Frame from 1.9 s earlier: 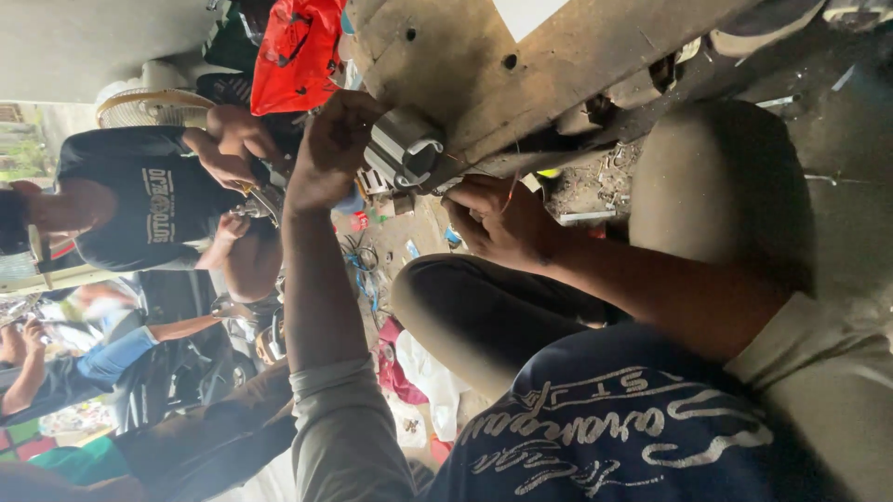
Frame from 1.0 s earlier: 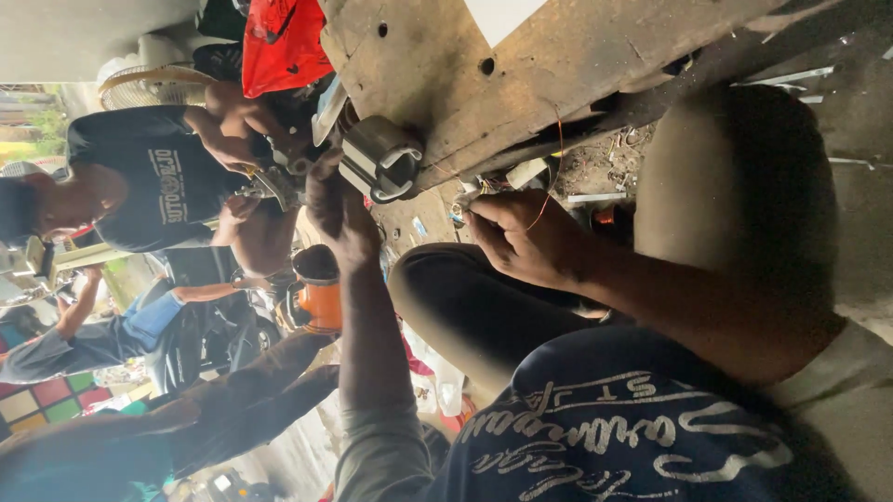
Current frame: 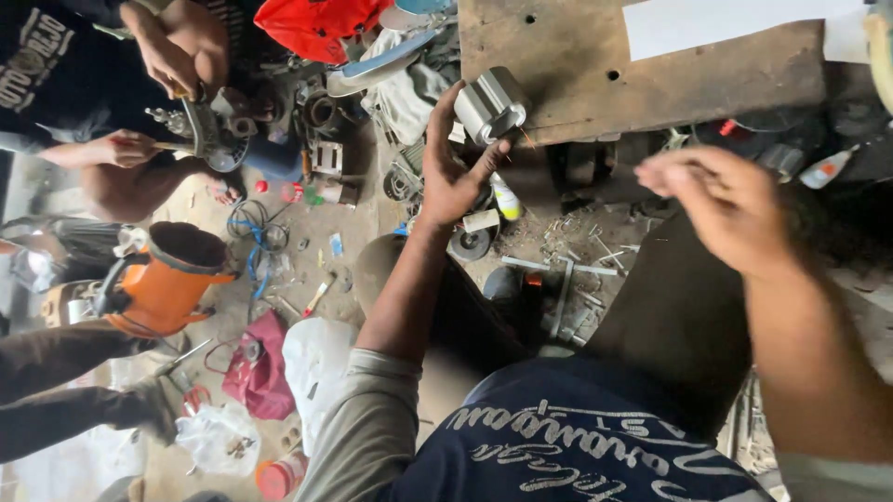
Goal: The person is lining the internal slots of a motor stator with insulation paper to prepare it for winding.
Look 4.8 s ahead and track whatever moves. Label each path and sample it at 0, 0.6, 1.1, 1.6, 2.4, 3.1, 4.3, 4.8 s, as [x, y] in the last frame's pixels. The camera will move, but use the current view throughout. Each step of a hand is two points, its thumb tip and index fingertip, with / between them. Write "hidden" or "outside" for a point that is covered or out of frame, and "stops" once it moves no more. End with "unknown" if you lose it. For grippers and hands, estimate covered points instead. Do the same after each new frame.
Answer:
silver cylindrical motor stator: [490, 107] [496, 115] [522, 207] [517, 271] [535, 265] [510, 187] [482, 108] [476, 116]
left hand: [507, 146]/[462, 88] [511, 153]/[469, 100] [523, 164]/[521, 137] [424, 154]/[421, 141] [520, 264]/[520, 266] [486, 165]/[507, 144] [496, 148]/[472, 88] [503, 152]/[477, 83]
right hand: [668, 185]/[653, 173] [629, 220]/[618, 219] [546, 228]/[560, 181] [555, 253]/[538, 249] [562, 249]/[558, 241] [518, 188]/[520, 169] [543, 118]/[524, 61] [539, 130]/[508, 67]

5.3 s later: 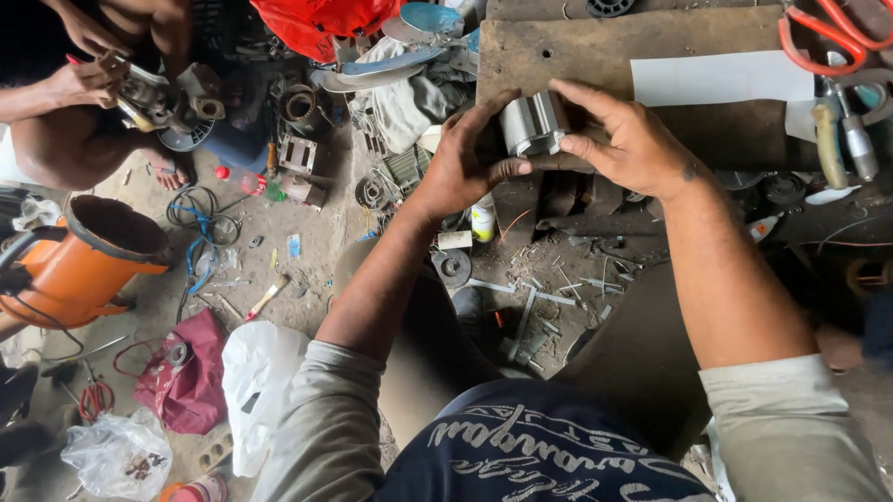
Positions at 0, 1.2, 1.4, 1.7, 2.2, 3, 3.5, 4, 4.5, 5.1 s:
silver cylindrical motor stator: [534, 124] [519, 126] [520, 124] [527, 132] [533, 134] [535, 130] [531, 137] [509, 134] [499, 151] [531, 118]
thin copper wire: [512, 222] [512, 222] [512, 222] [512, 222] [511, 214] [552, 174] [555, 198] [591, 295] [549, 190] [558, 176]
left hand: [528, 172]/[513, 96] [529, 178]/[505, 102] [527, 175]/[504, 102] [522, 176]/[508, 102] [532, 182]/[513, 111] [547, 180]/[506, 99] [547, 181]/[527, 116] [532, 167]/[506, 108] [535, 179]/[518, 131] [556, 165]/[539, 112]
right hand: [567, 148]/[560, 82] [551, 170]/[540, 90] [552, 168]/[541, 92] [554, 172]/[554, 82] [528, 181]/[532, 171] [571, 199]/[578, 183] [554, 255]/[552, 239] [642, 438]/[608, 394] [553, 213]/[561, 182] [726, 189]/[772, 179]

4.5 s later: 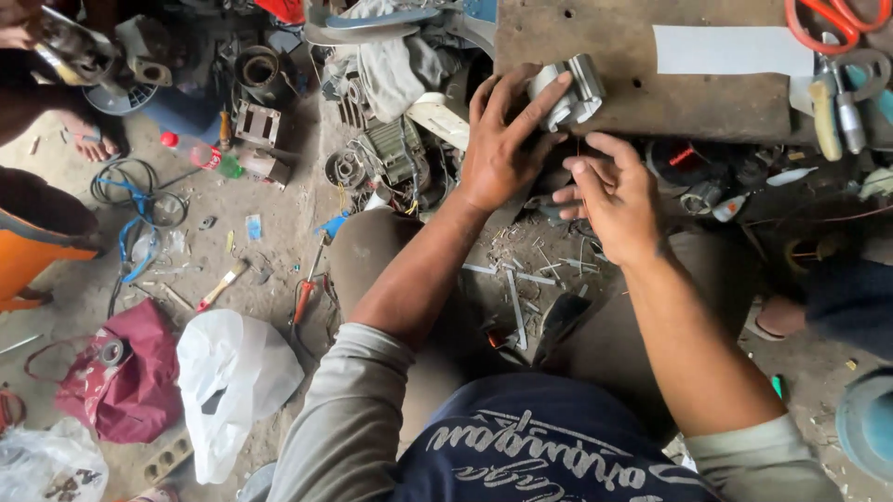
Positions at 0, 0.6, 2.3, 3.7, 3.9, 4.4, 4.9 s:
silver cylindrical motor stator: [568, 92] [596, 77] [609, 105] [627, 85] [627, 81] [633, 74] [623, 69]
thin copper wire: [579, 151] [599, 134] hidden [606, 147] [602, 158] [626, 99] [623, 84]
left hand: [566, 137]/[568, 80] [592, 124]/[593, 61] [584, 158]/[586, 78] [610, 137]/[620, 70] [632, 144]/[621, 61] [626, 114]/[627, 54] outside/[616, 0]
right hand: [584, 174]/[592, 143] [721, 168]/[760, 162] [731, 206]/[742, 192] [610, 176]/[609, 152] [611, 173]/[601, 151] [633, 98]/[649, 107] [634, 84]/[636, 99]

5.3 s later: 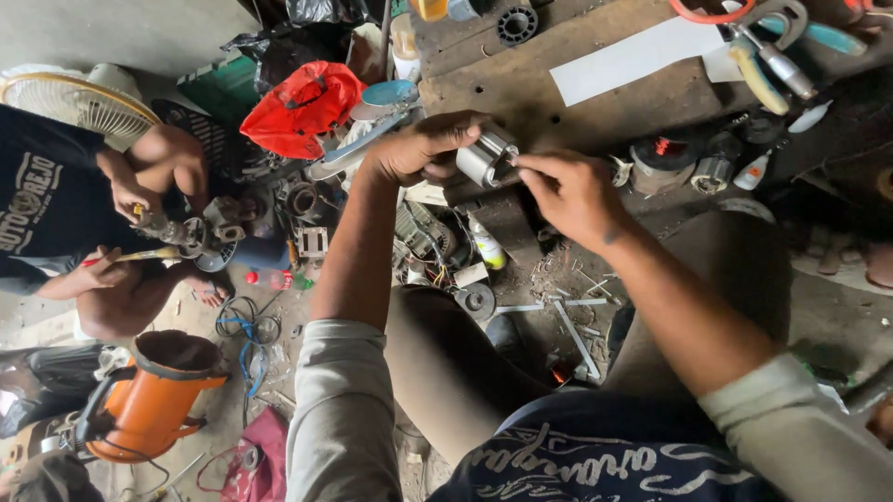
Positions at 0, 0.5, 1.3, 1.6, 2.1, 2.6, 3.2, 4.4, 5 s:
silver cylindrical motor stator: [487, 155] [489, 160] [468, 148] [459, 149] [483, 146] [461, 134] [479, 141] [483, 157] [475, 158]
thin copper wire: [511, 163] [524, 162] [509, 176] [490, 173] [494, 169] [489, 177] [492, 176] [505, 190] [516, 192]
left hand: [478, 128]/[498, 118] [472, 147]/[478, 121] [444, 138]/[462, 136] [437, 137]/[455, 125] [461, 157]/[463, 123] [436, 134]/[448, 123] [482, 133]/[474, 129] [495, 196]/[502, 141] [500, 181]/[488, 132]
right hand: [530, 172]/[523, 168] [528, 169]/[527, 164] [529, 184]/[518, 186] [509, 170]/[500, 168] [514, 170]/[506, 173] [514, 181]/[506, 185] [512, 178]/[504, 176] [508, 210]/[504, 203] [522, 218]/[515, 214]

